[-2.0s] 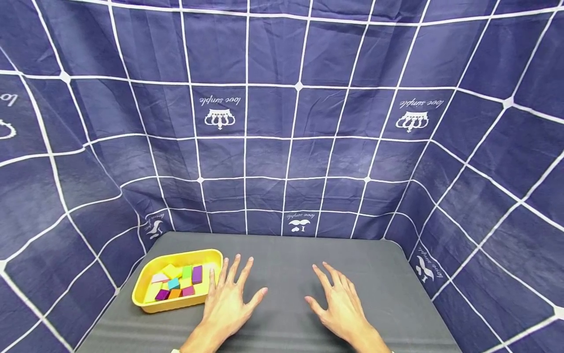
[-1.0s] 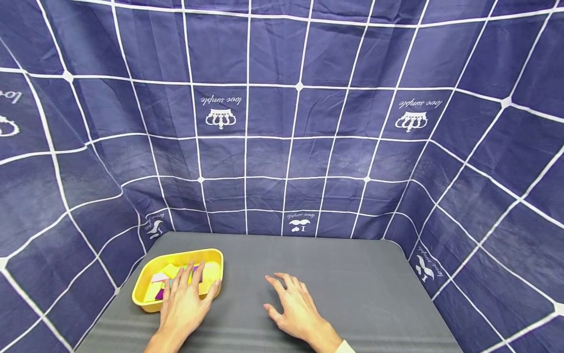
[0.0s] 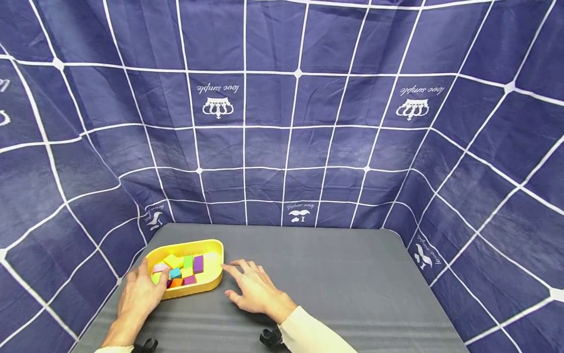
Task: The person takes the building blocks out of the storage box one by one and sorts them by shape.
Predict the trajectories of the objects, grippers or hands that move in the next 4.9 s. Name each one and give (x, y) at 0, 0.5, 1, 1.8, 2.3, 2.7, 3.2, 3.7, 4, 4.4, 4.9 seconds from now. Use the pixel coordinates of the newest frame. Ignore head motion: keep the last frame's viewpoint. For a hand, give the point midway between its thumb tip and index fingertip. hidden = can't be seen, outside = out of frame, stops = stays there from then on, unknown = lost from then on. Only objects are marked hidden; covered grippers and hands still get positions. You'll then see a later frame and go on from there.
yellow plastic storage box: (182, 270) (181, 269) (188, 268) (205, 271) (221, 273) (230, 275) (240, 275) (247, 276) (251, 277) (257, 279) (262, 278)
purple rectangular block: (198, 264) (198, 264) (205, 263) (219, 266) (236, 269) (244, 270) (252, 270) (259, 271) (262, 273) (267, 275) (271, 274)
yellow cube block: (187, 272) (187, 272) (193, 271) (208, 274) (225, 277) (234, 278) (243, 278) (249, 279) (253, 280) (258, 283) (262, 282)
yellow rectangular block: (173, 261) (173, 261) (179, 260) (194, 262) (211, 263) (220, 264) (229, 264) (235, 265) (238, 266) (243, 268) (246, 267)
magenta cube block: (189, 280) (189, 280) (196, 279) (211, 282) (228, 284) (237, 287) (246, 288) (253, 288) (256, 290) (262, 293) (266, 292)
left hand: (144, 267) (142, 272) (149, 273) (168, 275) (188, 277) (199, 278) (210, 278) (218, 280) (221, 282) (226, 284) (233, 279)
right hand: (218, 283) (219, 282) (222, 283) (235, 284) (253, 289) (263, 291) (273, 293) (280, 295) (284, 296) (290, 298) (294, 297)

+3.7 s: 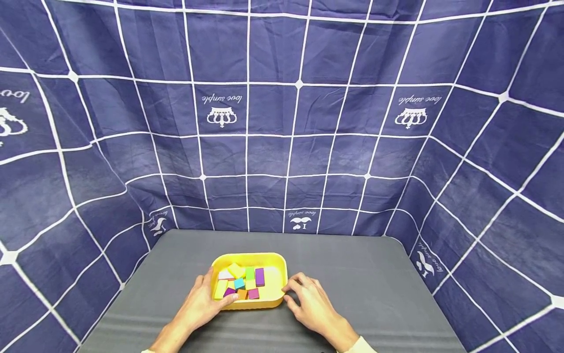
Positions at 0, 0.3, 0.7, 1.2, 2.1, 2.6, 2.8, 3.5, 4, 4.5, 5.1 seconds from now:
yellow plastic storage box: (248, 280) (252, 282) (257, 284) (262, 283) stops
purple rectangular block: (260, 277) (263, 278) (268, 280) (272, 279) (271, 280) (271, 280) (271, 280) (272, 282) (275, 272) (287, 260) (306, 258)
yellow cube block: (250, 284) (254, 285) (259, 288) stops
yellow rectangular block: (236, 270) (239, 271) (244, 273) stops
magenta cube block: (254, 293) (257, 295) (263, 299) stops
left hand: (219, 285) (222, 287) (227, 289) (234, 284) (238, 285) stops
right hand: (281, 300) (285, 302) (291, 304) (295, 302) (283, 286) (264, 283) (262, 285) (265, 289) (268, 279) (281, 264) (302, 261)

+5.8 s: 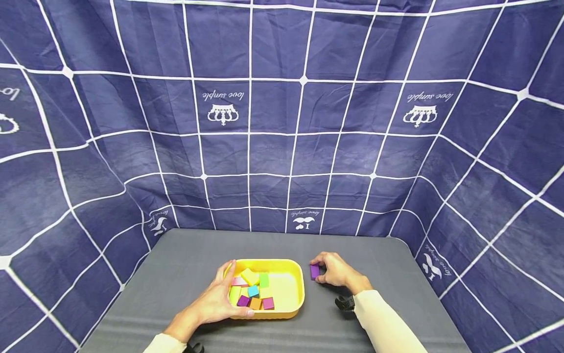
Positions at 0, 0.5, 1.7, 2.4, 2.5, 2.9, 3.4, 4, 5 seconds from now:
yellow cube block: (265, 292) (265, 292) (265, 292) (265, 292) (265, 292) (266, 292) (268, 296) (275, 283) (312, 268)
left hand: (240, 289) (239, 290) (239, 290) (239, 290) (239, 290) (239, 289) (240, 289) (237, 277) (237, 277)
right hand: (311, 276) (312, 282) (296, 265) (261, 285) (259, 292) (264, 301) (265, 304) (270, 288) (311, 273)

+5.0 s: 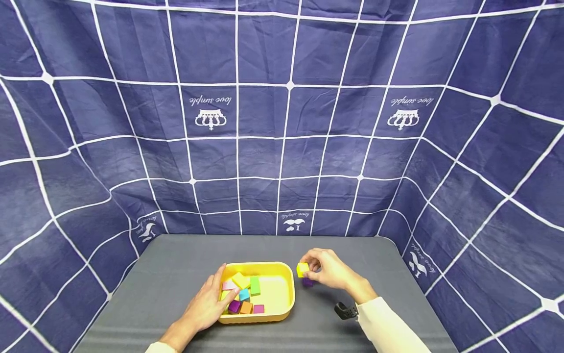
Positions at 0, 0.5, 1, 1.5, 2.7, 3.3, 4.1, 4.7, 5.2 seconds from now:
yellow cube block: (302, 270) (310, 289) (310, 295) (310, 298) stops
yellow rectangular block: (241, 280) (241, 280) (241, 280) (241, 280) (241, 280) (241, 280) (244, 283) (248, 284) (254, 279)
right hand: (301, 275) (308, 295) (307, 302) (307, 305) (282, 279) (249, 282) (237, 290) (241, 292) (248, 285)

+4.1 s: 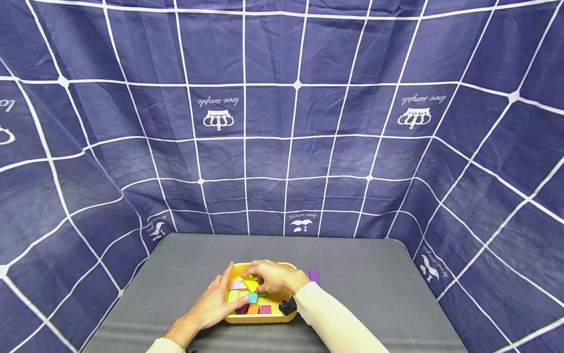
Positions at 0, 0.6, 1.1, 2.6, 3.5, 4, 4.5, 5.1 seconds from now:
yellow rectangular block: (250, 283) (255, 284) (261, 279) (299, 270) (327, 274) (328, 280) stops
right hand: (244, 290) (248, 291) (255, 285) (295, 274) (324, 278) (324, 284) stops

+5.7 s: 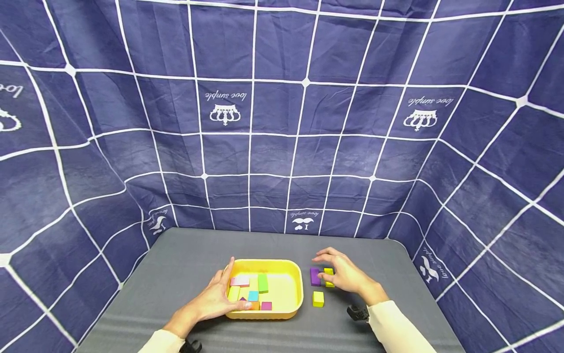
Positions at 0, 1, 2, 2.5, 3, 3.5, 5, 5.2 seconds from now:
magenta cube block: (266, 306) (266, 306) (266, 306) (266, 303) (265, 293) (272, 288) (303, 274) (310, 276)
left hand: (236, 286) (234, 289) (234, 289) (234, 289) (234, 289) (234, 289) (232, 278) (228, 271)
right hand: (314, 272) (274, 283) (264, 312) (263, 311) (261, 298) (266, 292) (298, 279) (307, 278)

